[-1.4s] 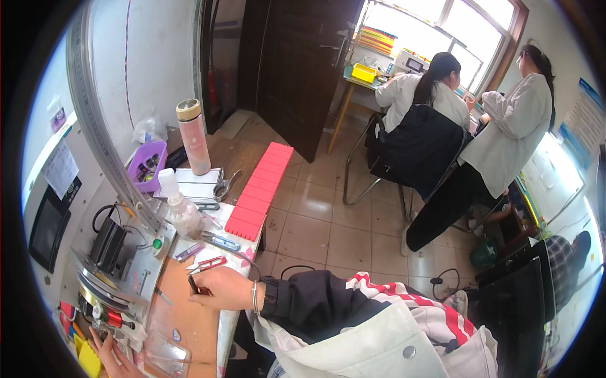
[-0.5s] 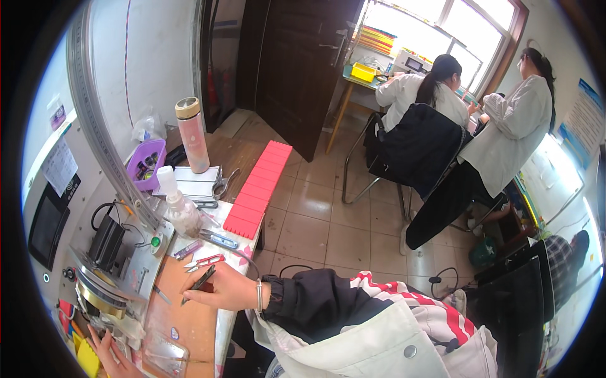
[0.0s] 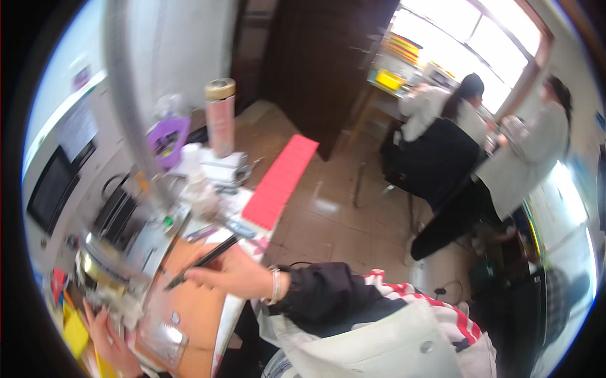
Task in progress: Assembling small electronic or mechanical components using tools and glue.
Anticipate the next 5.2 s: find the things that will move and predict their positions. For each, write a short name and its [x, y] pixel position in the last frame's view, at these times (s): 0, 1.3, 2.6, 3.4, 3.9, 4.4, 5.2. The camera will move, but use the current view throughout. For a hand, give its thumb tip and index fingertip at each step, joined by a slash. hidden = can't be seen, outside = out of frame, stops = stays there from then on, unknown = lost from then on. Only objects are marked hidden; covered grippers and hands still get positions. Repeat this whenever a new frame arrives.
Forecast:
long flat black metal tool: [202, 262] [110, 277] [194, 259] [197, 293] stops
red thread snips: [223, 246] [223, 246] [223, 246] [224, 246] [225, 245] [224, 232] [128, 303]
left hand: [105, 321]/[102, 312] [125, 322]/[115, 310] [139, 327]/[132, 317] unknown
right hand: [189, 275]/[185, 271] [109, 291]/[96, 285] [185, 258]/[188, 252] [220, 268]/[204, 261] [234, 243]/[228, 234] [226, 234]/[224, 232] [119, 286]/[126, 319]

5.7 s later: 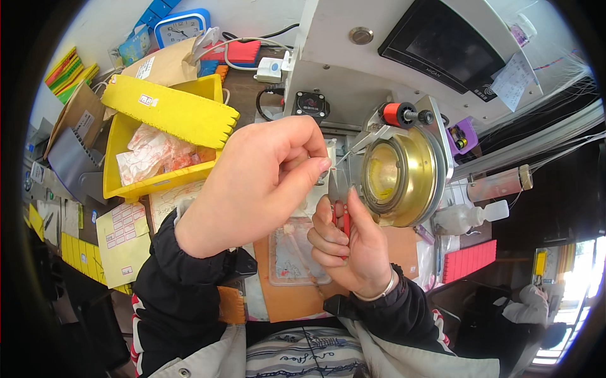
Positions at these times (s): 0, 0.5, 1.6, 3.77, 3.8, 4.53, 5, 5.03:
red thread snips: [340, 208] [337, 208] hidden [419, 246] stops
left hand: [315, 165]/[307, 166] [317, 171]/[311, 173] [150, 153]/[147, 118] [214, 243]/[217, 232] [214, 243]/[217, 232] [218, 257]/[227, 248] [244, 261]/[245, 247] [234, 262]/[236, 245]
right hand: [355, 188]/[325, 216] [349, 188]/[326, 215] [424, 239]/[442, 220] [420, 304]/[432, 291] [421, 304]/[433, 290] [396, 300]/[405, 288] [447, 312]/[441, 266] [479, 310]/[477, 263]

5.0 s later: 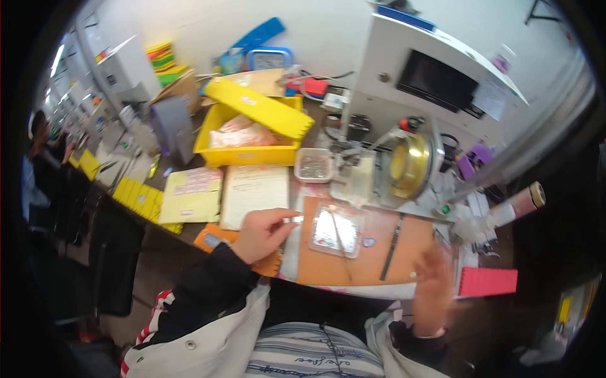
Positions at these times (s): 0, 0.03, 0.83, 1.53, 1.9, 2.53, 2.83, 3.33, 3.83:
left hand: [291, 225]/[295, 214] [284, 222]/[289, 210] [135, 188]/[168, 158] [321, 168]/[331, 184] [333, 161]/[346, 175] [318, 113]/[328, 130] [412, 105]/[420, 112] [417, 114]/[424, 112] [352, 183]/[355, 167]
right hand: [454, 290]/[449, 248] [488, 298]/[484, 254] [532, 298]/[534, 271] [368, 157]/[359, 161] [364, 156]/[362, 160] [367, 157]/[364, 161] [364, 157]/[363, 160] [367, 166]/[365, 168] [368, 183]/[370, 185]

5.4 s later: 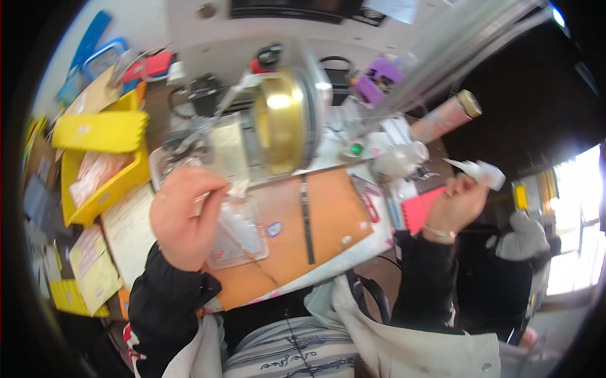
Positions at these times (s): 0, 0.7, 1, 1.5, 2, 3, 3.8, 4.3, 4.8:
small white needle-tip glue bottle: [483, 173] [312, 188] [302, 187] [305, 192] [301, 189] [309, 193] [305, 194] [304, 167] [329, 195]
left hand: [220, 186]/[223, 182] [226, 203]/[227, 194] [229, 208]/[231, 197] [232, 209]/[232, 197] [235, 209]/[232, 197] [235, 209]/[235, 198] [238, 211]/[235, 200] [226, 209]/[229, 194] [218, 191]/[219, 189]
right hand: [487, 176]/[472, 177] [364, 228]/[359, 190] [344, 241]/[352, 201] [344, 242]/[357, 205] [339, 241]/[352, 205] [350, 243]/[358, 205] [346, 245]/[353, 207] [298, 232]/[309, 214] [287, 195]/[300, 174]

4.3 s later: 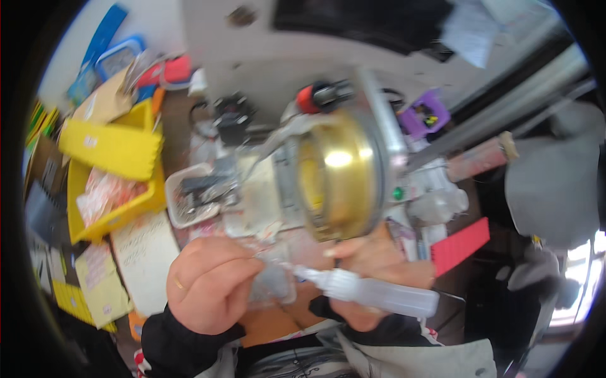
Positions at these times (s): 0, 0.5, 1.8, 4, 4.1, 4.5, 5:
small white needle-tip glue bottle: [379, 294] [350, 261] [529, 241] hidden hidden [475, 179] [500, 189]
left hand: [251, 269]/[257, 263] [240, 245]/[242, 248] [233, 235]/[232, 241] [291, 238]/[281, 235] [288, 243]/[282, 238] [257, 245]/[257, 247] [251, 245]/[250, 248]
right hand: [337, 307]/[351, 288] [326, 263]/[344, 243] [528, 238]/[526, 232] unknown

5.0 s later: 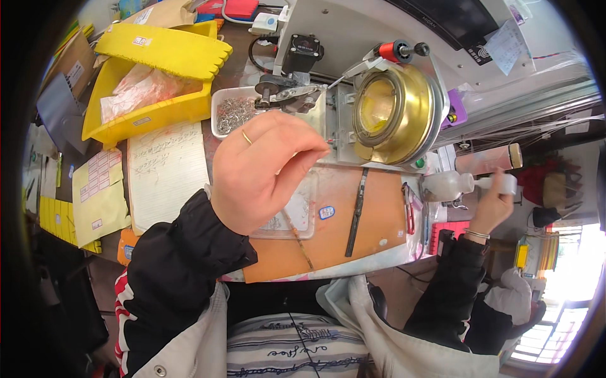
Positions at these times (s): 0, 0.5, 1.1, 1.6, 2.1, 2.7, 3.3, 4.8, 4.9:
small white needle-tip glue bottle: [500, 184] [455, 215] [424, 218] [426, 226] [426, 226] [425, 225] [433, 217] [421, 219] [421, 219]
tiny metal hook with red thread wrapping: [331, 148] [330, 158] [331, 161] [331, 159] [331, 160] [333, 161] [341, 161] [331, 164] [331, 164]
left hand: [306, 149]/[315, 144] [298, 156]/[311, 147] [293, 174]/[318, 164] [299, 173]/[322, 161] [297, 174]/[322, 163] [295, 174]/[321, 165] [309, 164]/[322, 156] [305, 175]/[320, 168] [305, 175]/[320, 167]
right hand: [498, 173]/[494, 168] [482, 239]/[465, 188] [432, 238]/[439, 208] [434, 253]/[439, 221] [431, 255]/[437, 218] [433, 251]/[435, 216] [449, 246]/[443, 205] [423, 242]/[426, 214] [422, 241]/[425, 213]

